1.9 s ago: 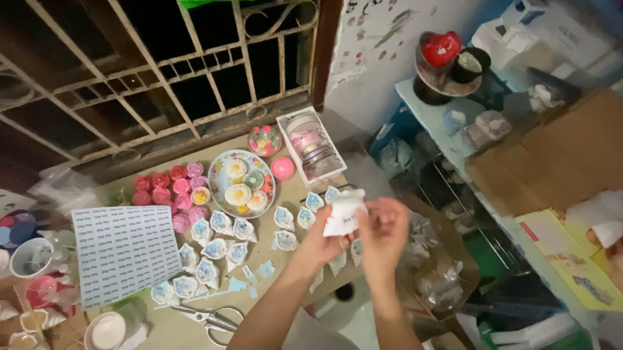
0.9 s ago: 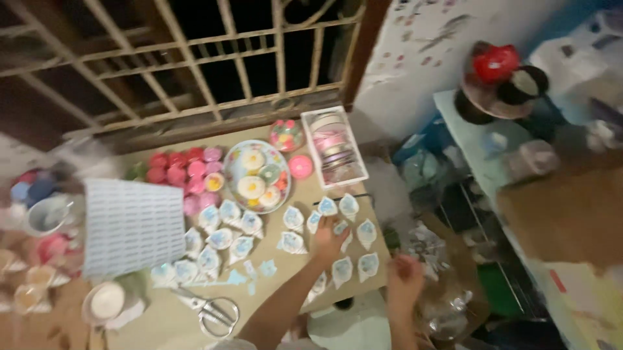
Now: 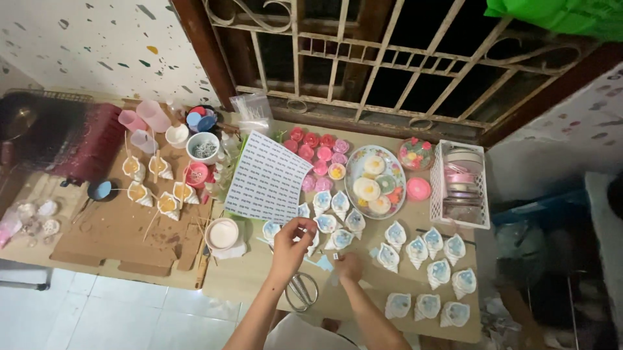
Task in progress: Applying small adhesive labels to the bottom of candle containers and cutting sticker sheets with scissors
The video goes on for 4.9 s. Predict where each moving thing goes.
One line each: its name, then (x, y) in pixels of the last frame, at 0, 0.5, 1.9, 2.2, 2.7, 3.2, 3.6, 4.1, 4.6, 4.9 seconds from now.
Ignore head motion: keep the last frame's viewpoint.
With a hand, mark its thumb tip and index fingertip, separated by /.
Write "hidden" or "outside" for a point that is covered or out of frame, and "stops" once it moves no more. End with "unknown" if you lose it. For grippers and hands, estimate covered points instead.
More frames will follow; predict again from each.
small white printed label: (337, 257) (372, 234) (418, 302) (424, 310) (427, 318) (422, 318) (417, 314) (432, 293) (386, 249) (368, 240)
left hand: (314, 232)/(314, 229) (366, 243)/(363, 224) (420, 299)/(424, 295) (425, 307)/(430, 303) (429, 318)/(434, 316) (426, 317)/(433, 314) (422, 312)/(427, 308) (429, 306)/(435, 297) (383, 253)/(386, 251) (362, 234)/(361, 232)
right hand: (338, 259)/(340, 263) (371, 246)/(376, 243) (431, 306)/(428, 298) (435, 314)/(434, 307) (437, 324)/(437, 316) (435, 323)/(437, 315) (434, 320)/(431, 313) (433, 301)/(433, 294) (407, 263)/(405, 258) (372, 267)/(370, 273)

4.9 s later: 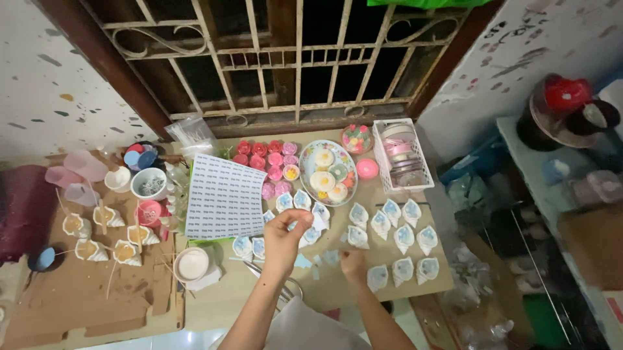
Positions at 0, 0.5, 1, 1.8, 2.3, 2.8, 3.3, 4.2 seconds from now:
white and blue seashell candle: (426, 239) (426, 239) (426, 239) (460, 238) (467, 240) (478, 247) (465, 247) (415, 231)
small white printed label: (318, 222) (367, 244) (484, 272) (549, 292) (513, 260) (500, 261) (467, 259) hidden
left hand: (311, 218)/(310, 216) (362, 241)/(363, 238) (435, 236)/(431, 238) (457, 230)/(458, 237) (450, 230)/(471, 230) (449, 237)/(469, 239) (433, 239)/(443, 243) (421, 245)/(422, 227)
right hand: (343, 253)/(343, 259) (375, 248)/(370, 256) (492, 286)/(491, 281) (558, 309)/(565, 309) (521, 266)/(525, 266) (501, 263)/(516, 265) (496, 259)/(517, 252) (514, 323)/(528, 324)

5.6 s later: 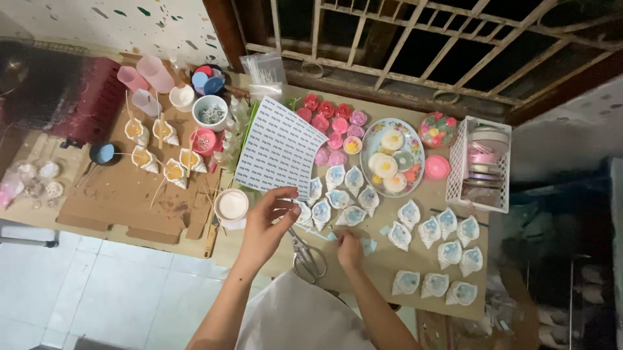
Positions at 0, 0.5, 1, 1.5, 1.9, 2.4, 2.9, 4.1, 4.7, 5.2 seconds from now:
small white printed label: (333, 236) (376, 225) (438, 254) (444, 257) (453, 269) (449, 285) (452, 295) (455, 307) stops
left hand: (301, 211)/(296, 190) (349, 222)/(349, 213) (428, 256)/(427, 250) (441, 271)/(442, 265) (462, 291)/(465, 269) (460, 300)/(464, 292) (457, 309)/(453, 300) (462, 323)/(453, 316) (452, 317)/(446, 307) (459, 321)/(443, 311)
right hand: (337, 242)/(340, 241) (380, 229)/(381, 224) (441, 273)/(448, 260) (465, 283)/(466, 271) (465, 287)/(467, 277) (468, 303)/(462, 296) (468, 324)/(467, 320) (468, 336)/(468, 330) (464, 336)/(464, 333) (462, 333)/(463, 327)

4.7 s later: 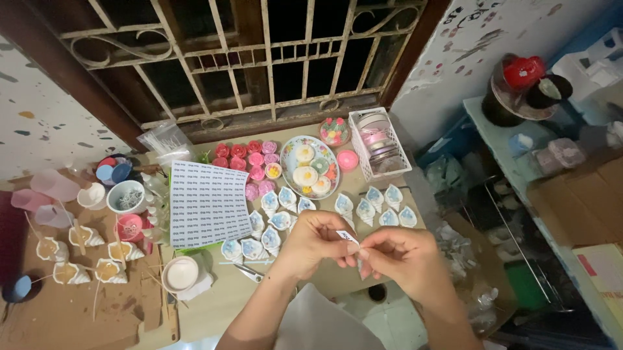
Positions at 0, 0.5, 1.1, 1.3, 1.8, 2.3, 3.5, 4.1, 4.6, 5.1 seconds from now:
small white printed label: (348, 237) (348, 239) (348, 242) (348, 242) (349, 244) (351, 244) (353, 244) (354, 249) stops
left hand: (354, 248)/(347, 243) (356, 247)/(343, 246) (354, 251)/(344, 248) (355, 252)/(345, 248) (355, 252)/(345, 249) (355, 255)/(347, 250) (359, 257)/(350, 251) (359, 263)/(347, 255) (363, 264)/(351, 257) (361, 263)/(353, 256)
right hand: (364, 256)/(362, 253) (364, 255)/(363, 251) (365, 259)/(364, 255) (366, 259)/(363, 255) (366, 261)/(364, 258) (366, 261)/(365, 259) (370, 266)/(368, 261) (372, 268)/(370, 265) (374, 273)/(373, 270) (375, 272)/(371, 268)

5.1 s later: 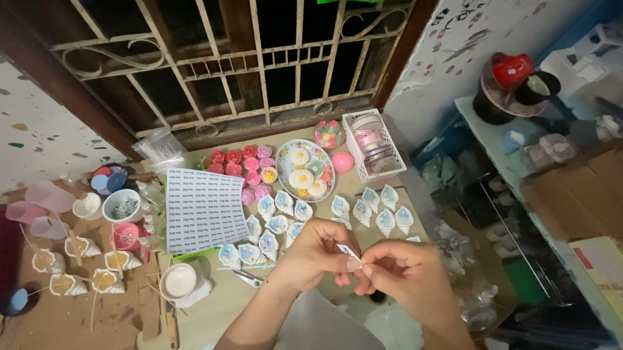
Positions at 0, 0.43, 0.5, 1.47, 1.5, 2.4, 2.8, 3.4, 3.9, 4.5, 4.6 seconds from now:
white and blue seashell candle: hidden hidden hidden (370, 267) (370, 267) (370, 263) (369, 262) (361, 262) (416, 225) stops
small white printed label: (349, 252) (353, 236) (353, 236) (311, 211) (309, 209) hidden hidden (426, 262) (437, 227) (422, 228) (420, 228)
left hand: (354, 265)/(346, 258) (353, 250)/(336, 232) (352, 248)/(333, 235) (299, 216)/(300, 215) (298, 216)/(299, 214) (331, 244)/(335, 254) (369, 265)/(376, 268) (365, 273)/(355, 251) (399, 218)/(426, 222) (399, 219)/(422, 218) (396, 221)/(418, 219)
right hand: (368, 273)/(365, 269) (365, 258)/(363, 254) (366, 256)/(364, 252) (335, 250)/(334, 258) (332, 253)/(330, 262) (341, 249)/(347, 244) (383, 278)/(387, 265) (436, 270)/(433, 268) (449, 233)/(443, 233) (433, 229)/(442, 226) (431, 229)/(442, 226)

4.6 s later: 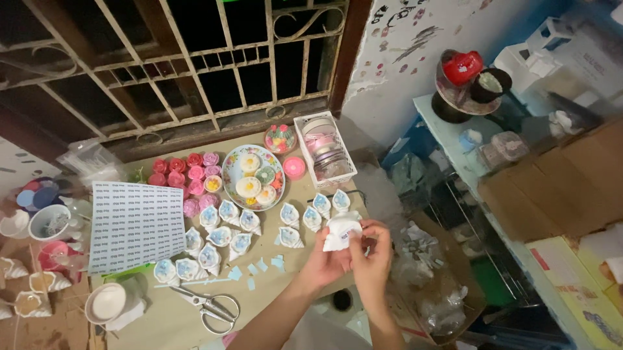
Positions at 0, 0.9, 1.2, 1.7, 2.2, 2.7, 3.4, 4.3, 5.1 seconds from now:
white and blue seashell candle: (343, 233) (310, 247) (316, 254) (315, 251) (315, 251) (315, 251) (315, 251) hidden hidden
left hand: (326, 229)/(351, 225) (321, 258)/(310, 241) (325, 266)/(311, 249) (282, 267)/(280, 263) (231, 304)/(226, 289) (240, 274)/(245, 270) (253, 266)/(250, 269) (258, 275)/(256, 267) (252, 263)/(249, 257)
right hand: (351, 238)/(362, 234) (379, 260)/(384, 254) (379, 295)/(381, 289) (332, 282)/(333, 279) (261, 277)/(254, 270) (298, 282)/(299, 268) (271, 255)/(264, 269) (260, 257)/(260, 256) (267, 267)/(268, 260)

